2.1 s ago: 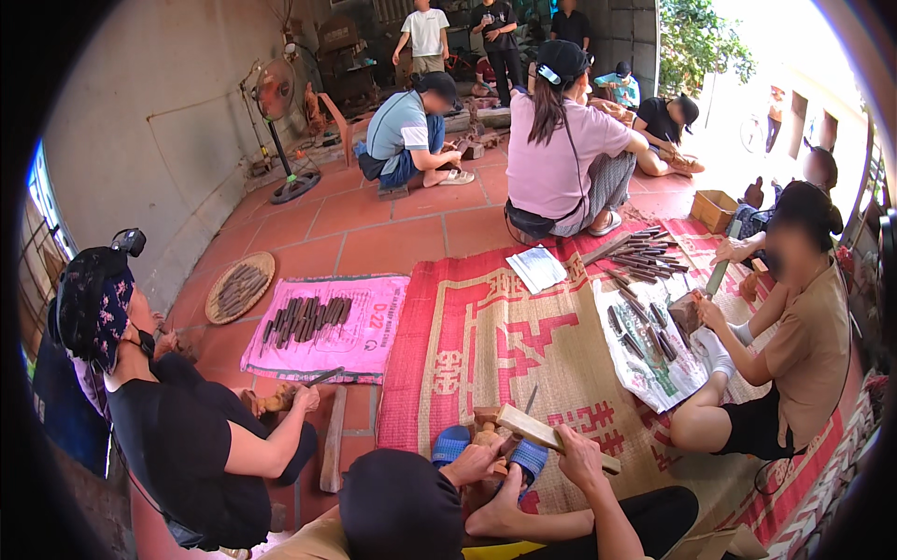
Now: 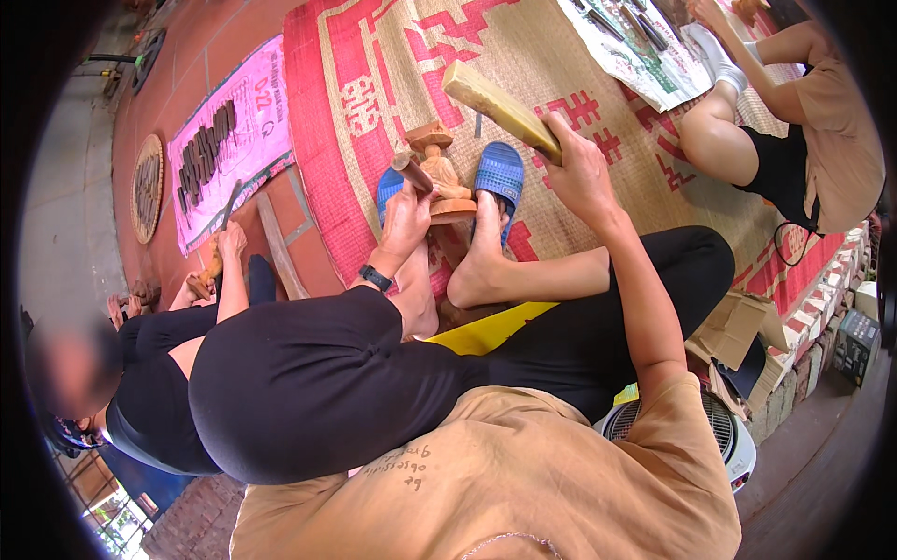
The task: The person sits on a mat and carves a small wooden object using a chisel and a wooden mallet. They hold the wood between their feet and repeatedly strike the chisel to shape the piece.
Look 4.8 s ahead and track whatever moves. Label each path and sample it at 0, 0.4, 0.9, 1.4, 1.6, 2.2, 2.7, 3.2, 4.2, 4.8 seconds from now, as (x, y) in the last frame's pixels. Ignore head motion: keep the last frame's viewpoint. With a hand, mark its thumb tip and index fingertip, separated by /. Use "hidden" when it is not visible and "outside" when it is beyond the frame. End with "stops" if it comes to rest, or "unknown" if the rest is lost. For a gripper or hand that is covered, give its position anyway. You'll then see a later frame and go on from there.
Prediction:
flat wooden mallet: (510, 116) (505, 122) (498, 168) (512, 152) (504, 148) (522, 152) (529, 150) (524, 151) (529, 153) (522, 150)
chisel with dark wooden handle: (419, 178) (421, 182) (425, 191) (424, 178) (435, 179) (459, 176) (461, 170) (450, 173) (461, 172) (463, 175)
left hand: (431, 192)/(425, 176) (434, 194)/(429, 182) (434, 193)/(427, 177) (442, 194)/(432, 169) (450, 195)/(438, 167) (464, 192)/(450, 170) stops
right hand: (540, 151)/(542, 125) (538, 157)/(538, 130) (508, 169)/(500, 153) (535, 162)/(521, 142) (540, 166)/(518, 133) (546, 165)/(532, 149) (546, 166)/(536, 148) (536, 160)/(525, 144) (537, 162)/(529, 145) (543, 171)/(525, 141)

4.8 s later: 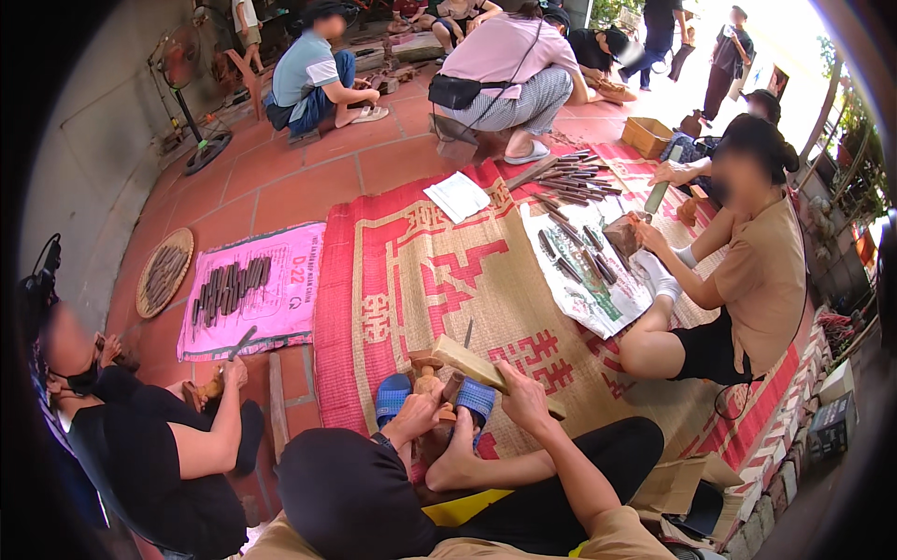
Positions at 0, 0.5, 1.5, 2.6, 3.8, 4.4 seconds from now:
flat wooden mallet: (496, 375) (499, 377) (494, 381) (486, 384) (485, 354) (481, 363)
chisel with dark wooden handle: (448, 391) (444, 389) (414, 386) (427, 396) (398, 389) (412, 395)
left hand: (443, 404)/(441, 387) (439, 402)/(435, 379) (428, 398)/(421, 382) (430, 404)/(426, 383) (416, 398)/(409, 393) (424, 405)/(419, 396)
right hand: (510, 390)/(499, 369) (513, 385)/(504, 373) (498, 387)/(496, 375) (486, 393)/(486, 375) (502, 384)/(504, 359) (499, 387)/(499, 367)

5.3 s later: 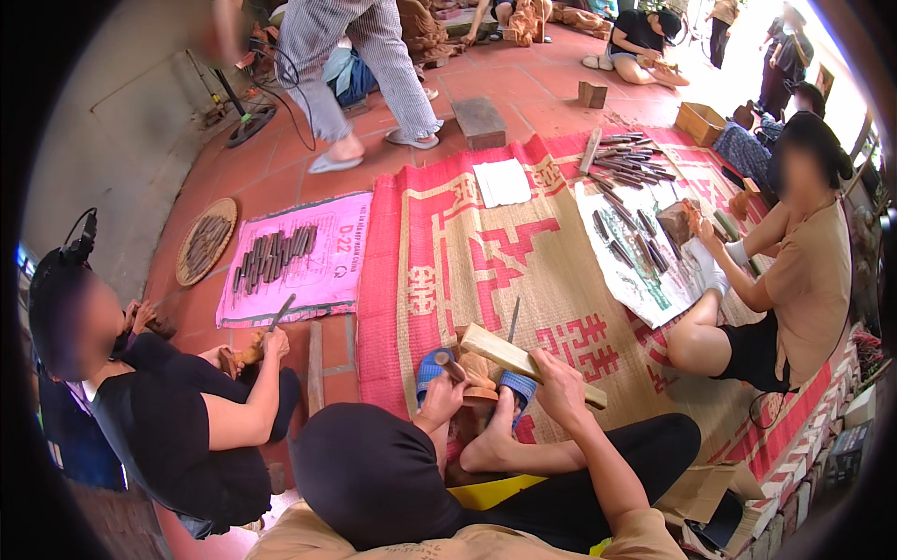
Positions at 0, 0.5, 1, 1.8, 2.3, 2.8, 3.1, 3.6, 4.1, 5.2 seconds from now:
flat wooden mallet: (533, 365) (524, 360) (509, 352) (510, 357) (506, 350) (512, 356) (513, 352) (512, 359) (514, 351) (517, 349)
chisel with dark wooden handle: (455, 371) (462, 377) (449, 370) (445, 375) (452, 371) (437, 372) (446, 371) (451, 373) (454, 373) (443, 368)
right hand: (542, 378)/(535, 359) (532, 365)/(522, 351) (523, 358)/(512, 345) (523, 360)/(510, 351) (521, 360)/(512, 346) (521, 361)/(509, 349) (526, 360)/(513, 346) (519, 364)/(508, 349) (525, 360)/(512, 343) (526, 357)/(513, 341)

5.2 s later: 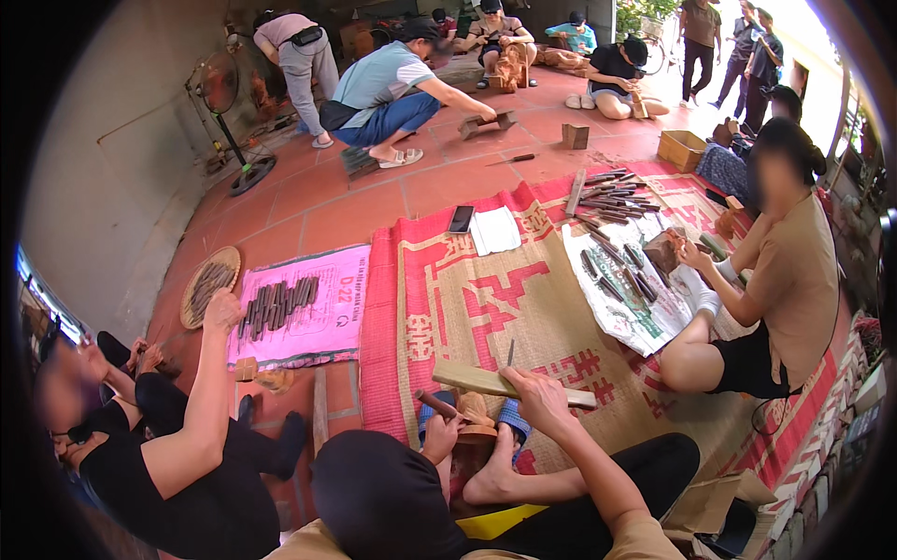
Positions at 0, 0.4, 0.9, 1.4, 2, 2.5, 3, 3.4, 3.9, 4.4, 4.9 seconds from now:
flat wooden mallet: (512, 385) (506, 392) (508, 388) (515, 392) (522, 408) (526, 399) (520, 464) (527, 473) (521, 475) (512, 375) (511, 401)
chisel with dark wooden handle: (444, 409) (462, 416) (465, 417) (465, 419) (461, 422) (451, 406) (420, 389) (443, 393) (453, 403) (460, 409) (463, 402)
left hand: (464, 418)/(460, 418) (471, 421)/(466, 417) (474, 422)/(470, 418) (473, 424)/(470, 414) (469, 424)/(469, 419) (464, 413)/(457, 409) (442, 395)/(437, 395) (460, 402)/(454, 402) (469, 415)/(464, 412) (469, 420)/(468, 413) (479, 411)/(476, 405)
right hand: (521, 393)/(507, 378) (514, 396)/(498, 378) (518, 397)/(502, 379) (528, 400)/(513, 383) (522, 414)/(519, 398) (531, 408)/(524, 389) (525, 478)/(514, 465) (525, 479)/(525, 471) (525, 480)/(514, 470) (510, 392)/(515, 382) (508, 419)/(512, 407)

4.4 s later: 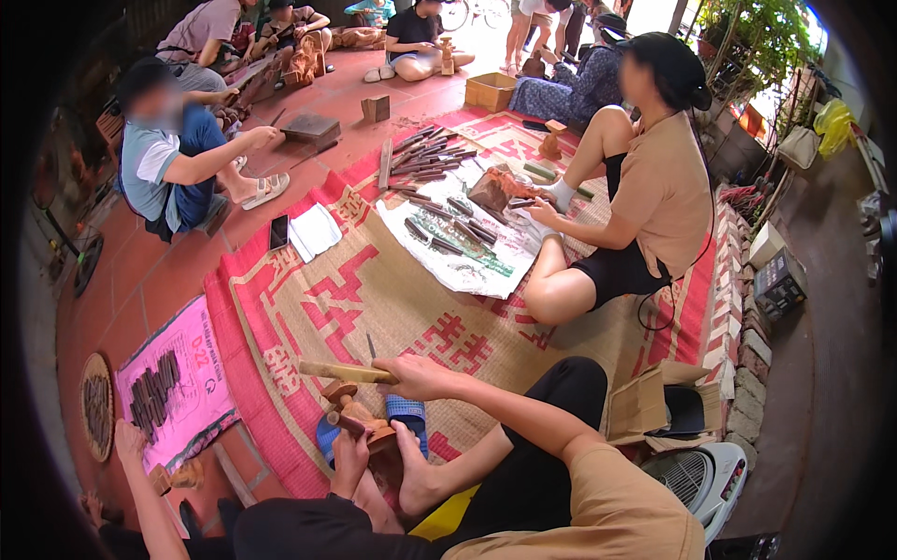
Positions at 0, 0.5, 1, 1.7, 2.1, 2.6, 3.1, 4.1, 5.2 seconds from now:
flat wooden mallet: (376, 375) (392, 396) (397, 363) (394, 388) (412, 371) (382, 350) (388, 356) (399, 379) (401, 372)
chisel with dark wooden handle: (350, 426) (349, 417) (357, 412) (345, 409) (314, 426) (327, 428) (342, 423) hidden (335, 418)
left hand: (364, 431)/(359, 426) (368, 419)/(362, 415) (369, 414)/(361, 407) (367, 417)/(361, 412) (334, 422)/(327, 419) (350, 429)/(342, 424) (361, 428)/(355, 427) unknown
right hand: (383, 393)/(382, 380) (399, 414)/(396, 400) (402, 393)/(400, 384) (410, 400)/(404, 394) (414, 385)/(408, 378) (391, 381)/(398, 365) (396, 384)/(404, 370) (412, 374)/(403, 368) (416, 371)/(401, 363)

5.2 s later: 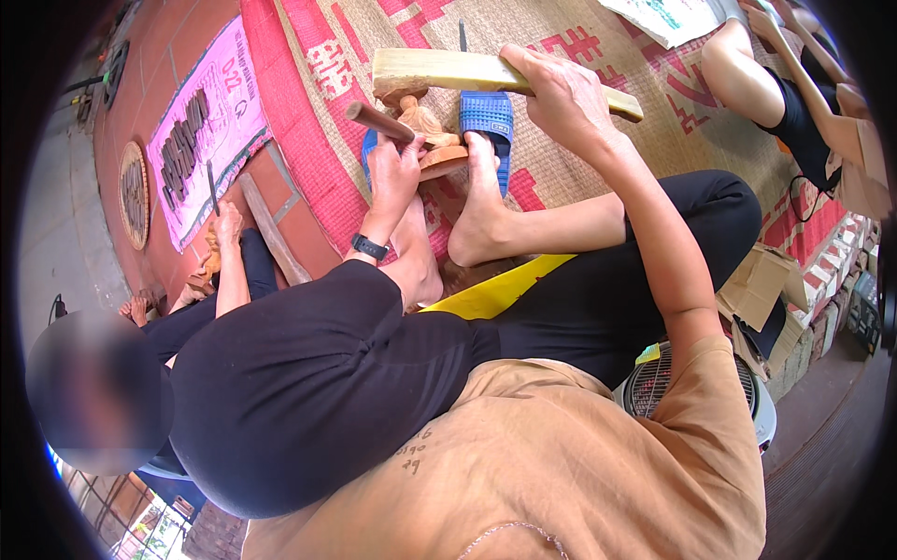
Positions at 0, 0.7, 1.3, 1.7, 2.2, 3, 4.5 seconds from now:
flat wooden mallet: (505, 74) (510, 78) (509, 68) (507, 49) (518, 78) (516, 59) (512, 81)
chisel with dark wooden handle: (390, 127) (450, 113) (393, 135) (449, 119) (433, 117) (454, 114) (454, 114)
left hand: (422, 137)/(407, 125) (449, 133)/(440, 118) (431, 139)/(419, 123) (444, 139)/(433, 119) (444, 145)/(419, 121) (449, 140)/(436, 120) (456, 139)/(438, 118)
right hand: (530, 79)/(509, 61) (531, 79)/(513, 60) (537, 84)/(514, 53) (544, 82)/(532, 38) (556, 89)/(535, 50) (546, 88)/(538, 47) (550, 87)/(524, 54)

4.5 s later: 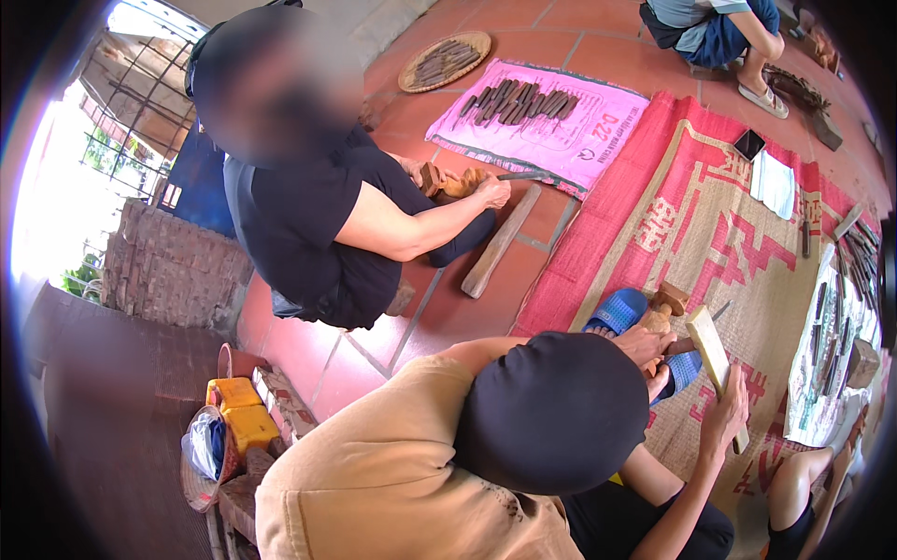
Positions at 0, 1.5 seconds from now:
flat wooden mallet: (718, 371) (750, 354)
chisel with dark wooden handle: (677, 347) (666, 303)
left hand: (660, 358)/(670, 339) (658, 330)/(663, 310)
right hand: (725, 396)/(739, 368) (736, 375)/(744, 379)

